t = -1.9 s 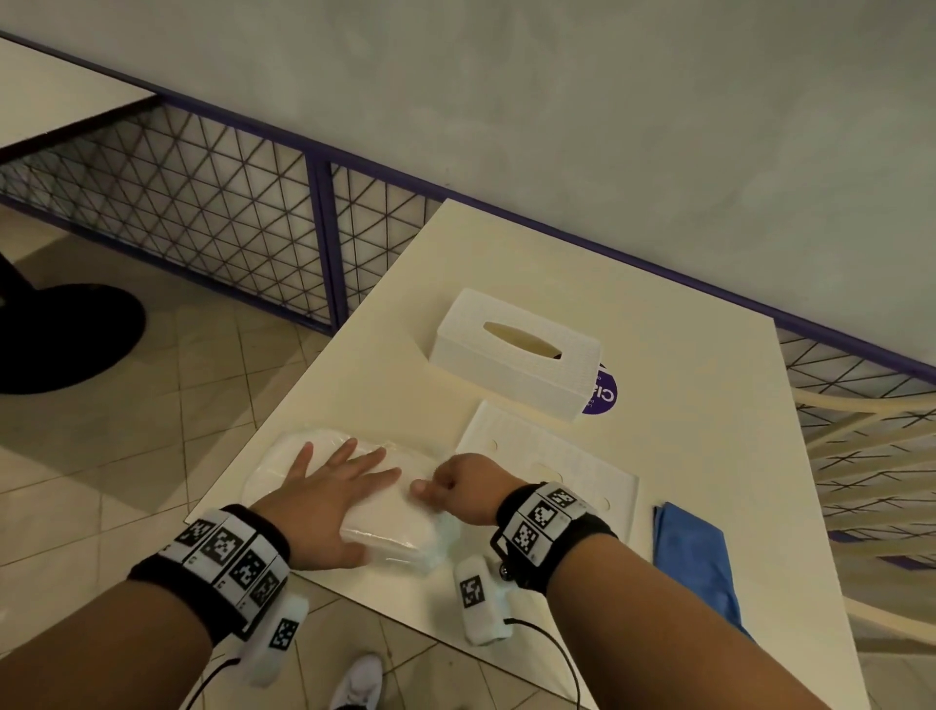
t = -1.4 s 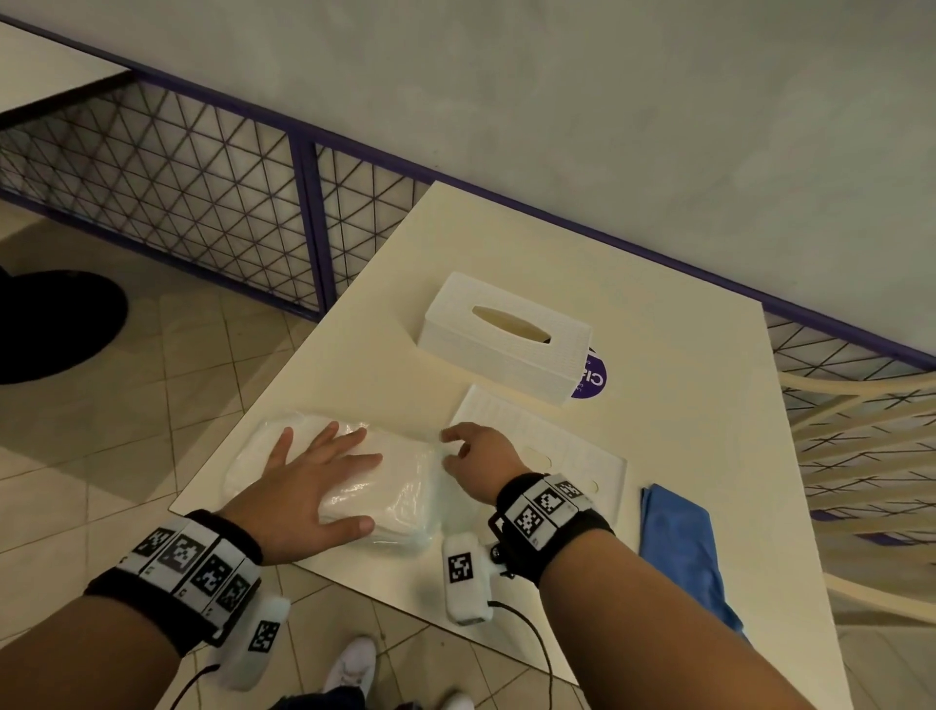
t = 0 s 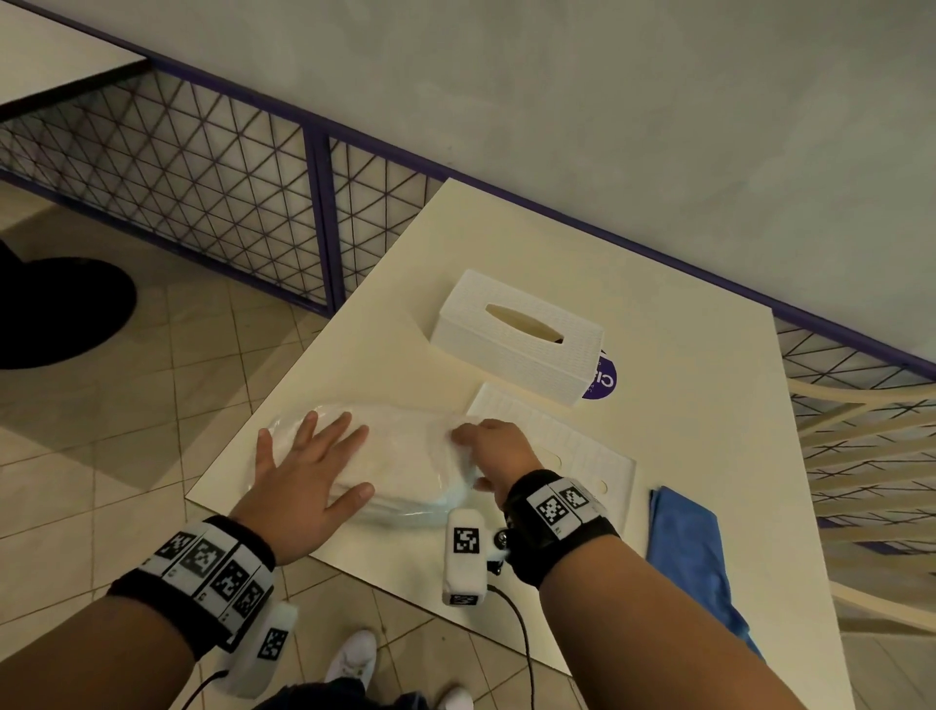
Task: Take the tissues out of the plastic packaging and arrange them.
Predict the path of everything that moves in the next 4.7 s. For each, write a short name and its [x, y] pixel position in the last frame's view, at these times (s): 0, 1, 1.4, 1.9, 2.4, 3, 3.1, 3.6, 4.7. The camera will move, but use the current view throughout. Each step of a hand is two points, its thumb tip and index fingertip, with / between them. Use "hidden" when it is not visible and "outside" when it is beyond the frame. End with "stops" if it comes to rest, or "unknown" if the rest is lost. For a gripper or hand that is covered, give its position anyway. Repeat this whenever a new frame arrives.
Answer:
clear plastic tissue packaging: [366, 463] [378, 467] [386, 468] [391, 472] [356, 450] stops
stack of white tissues: [392, 455] [444, 459] [487, 466] [497, 482] [580, 443] [580, 552] [575, 554] stops
left hand: [370, 486]/[366, 424] [366, 475]/[360, 425] [381, 498]/[387, 441] [398, 496]/[402, 444] [463, 461]/[442, 378] [499, 542]/[535, 482] [494, 547]/[531, 484] [491, 536]/[508, 482] [498, 544]/[527, 517]
right hand: [450, 433]/[454, 441] [504, 437]/[504, 460] [518, 481]/[527, 473] [519, 501]/[524, 499] [625, 458]/[622, 402] [605, 596]/[622, 534] [596, 605]/[612, 538] [597, 602]/[613, 583] [602, 587]/[614, 568]

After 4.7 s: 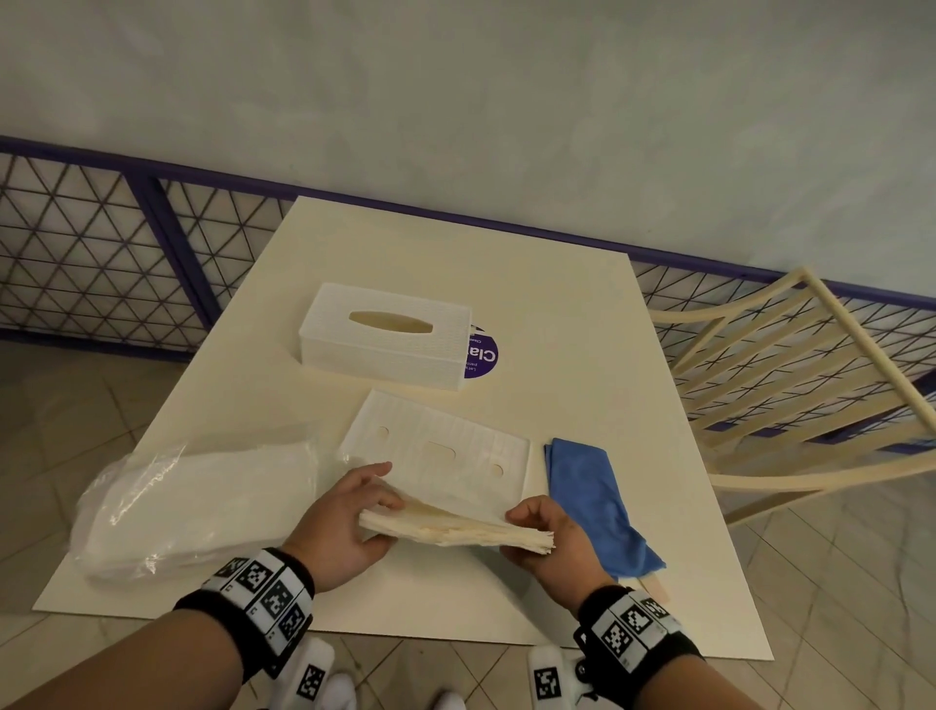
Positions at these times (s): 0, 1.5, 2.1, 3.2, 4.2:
flat white tissue box base: [437, 452] [437, 452] [452, 421] [448, 431] [448, 431]
stack of white tissues: [456, 527] [447, 448] [455, 417] stops
left hand: [395, 543]/[411, 507] [406, 455]/[415, 427] [385, 454]/[431, 407] [256, 571]/[223, 458] [275, 560]/[225, 456]
right hand: [504, 549]/[512, 528] [484, 469]/[505, 436] [500, 458]/[493, 428] [285, 459]/[293, 444] [309, 460]/[299, 471]

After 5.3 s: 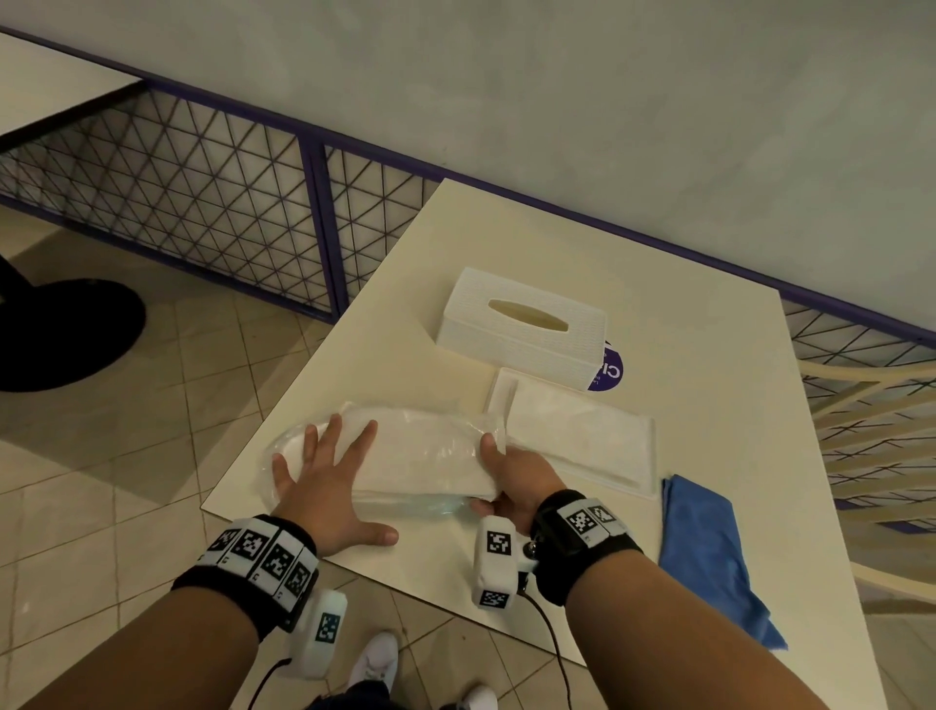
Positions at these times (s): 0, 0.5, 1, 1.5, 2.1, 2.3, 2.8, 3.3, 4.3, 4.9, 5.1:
clear plastic tissue packaging: [376, 463] [377, 460] [348, 442] [348, 442] [348, 442] [348, 442] [391, 452] [366, 455] [366, 464] stops
stack of white tissues: [417, 454] [451, 453] [628, 444] [588, 490] [601, 417] [587, 424] stops
stack of white tissues: hidden hidden [344, 449] [344, 449] [344, 449] [344, 449] [344, 449] [344, 449] [392, 457] [447, 455] [452, 455]
left hand: [400, 536]/[370, 421] [404, 532]/[375, 427] [549, 441]/[496, 382] [530, 489]/[538, 454] [555, 394]/[531, 360] [547, 391]/[520, 357] [386, 440]/[380, 435] [375, 469]/[367, 441] [358, 463]/[349, 435] [359, 465]/[347, 441] [367, 466]/[359, 444]
right hand: [480, 433]/[469, 456] [496, 459]/[502, 457] [679, 466]/[679, 454] [629, 529]/[637, 499] [653, 428]/[673, 413] [638, 432]/[669, 416] [508, 457]/[491, 455] [419, 440]/[442, 427] [457, 441]/[467, 455] [483, 452]/[496, 461] [491, 458]/[505, 459]

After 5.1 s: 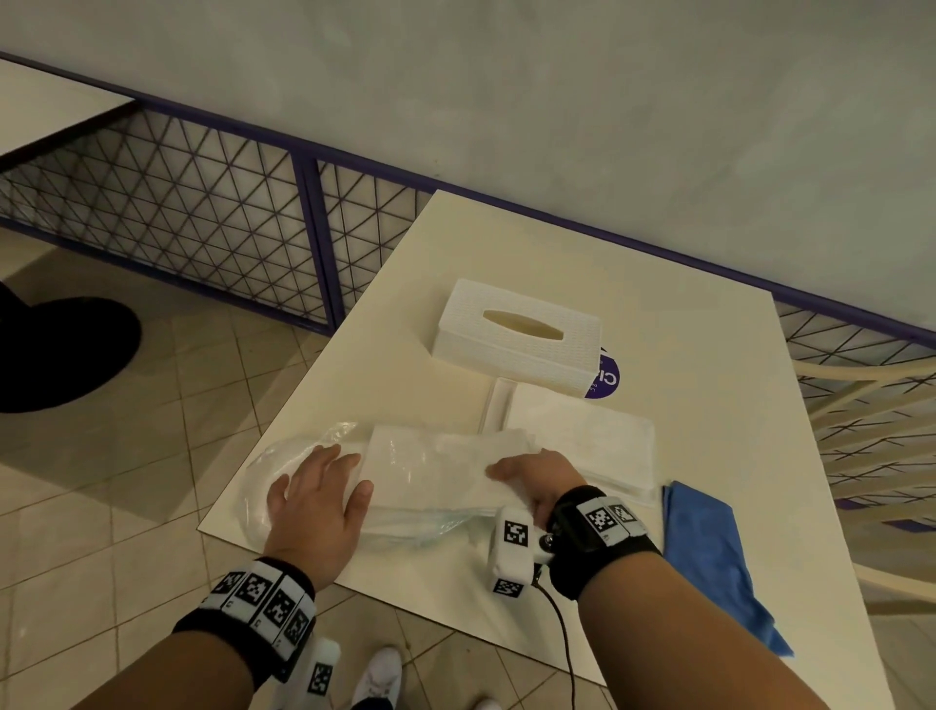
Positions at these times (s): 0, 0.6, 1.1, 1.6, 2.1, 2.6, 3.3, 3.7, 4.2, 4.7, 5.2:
clear plastic tissue packaging: [366, 480] [355, 477] [355, 477] [355, 477] [355, 477] [355, 477] [368, 478] [351, 485] [354, 482] [357, 475] [339, 461]
stack of white tissues: [449, 468] [617, 436] [613, 520] [597, 519] [593, 512] [602, 413] [590, 421] stops
stack of white tissues: hidden [360, 483] [360, 483] [360, 483] [360, 483] [360, 483] [360, 483] [360, 483] [398, 463] [597, 464] [651, 499]
left hand: [364, 482]/[356, 459] [502, 474]/[464, 409] [537, 522]/[539, 432] [507, 526]/[516, 464] [520, 504]/[511, 460] [549, 406]/[525, 371] [352, 471]/[340, 446] [356, 487]/[348, 448] [344, 485]/[333, 446] [397, 429]/[372, 397] [565, 474]/[552, 433]
right hand: [489, 470]/[504, 471] [656, 449]/[664, 427] [641, 550]/[649, 502] [636, 559]/[643, 528] [634, 535]/[640, 523] [657, 412]/[670, 402] [459, 467]/[444, 461] [384, 485]/[425, 454] [445, 442]/[456, 447] [638, 454]/[633, 433] [671, 482]/[664, 470]

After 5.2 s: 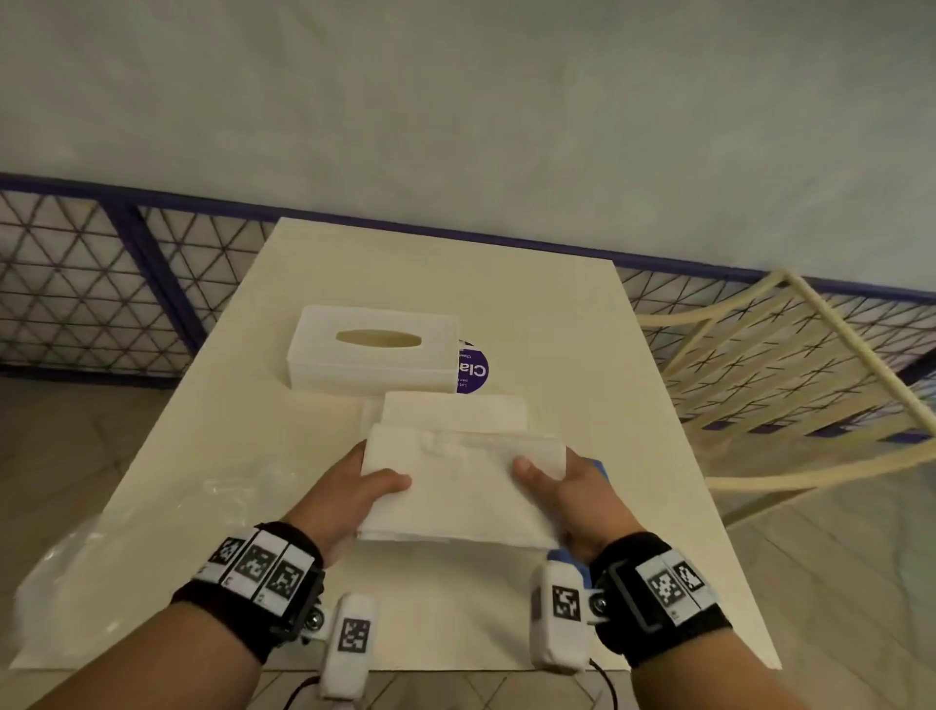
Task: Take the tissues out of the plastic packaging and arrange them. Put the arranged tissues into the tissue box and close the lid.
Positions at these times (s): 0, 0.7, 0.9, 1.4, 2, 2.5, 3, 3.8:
stack of white tissues: [462, 486] [453, 494] [455, 503] [458, 466] [459, 406] [455, 420] [450, 421] hidden
left hand: [412, 481]/[405, 442] [384, 516]/[394, 485] [382, 524]/[395, 493] [403, 464]/[393, 449] [408, 404]/[385, 377] [406, 434]/[421, 408] [388, 436]/[404, 405] unknown
right hand: [515, 459]/[513, 448] [496, 505]/[501, 490] [501, 515]/[502, 491] [511, 464]/[517, 454] [510, 401]/[529, 380] [498, 427]/[489, 408] [485, 434]/[481, 407] unknown

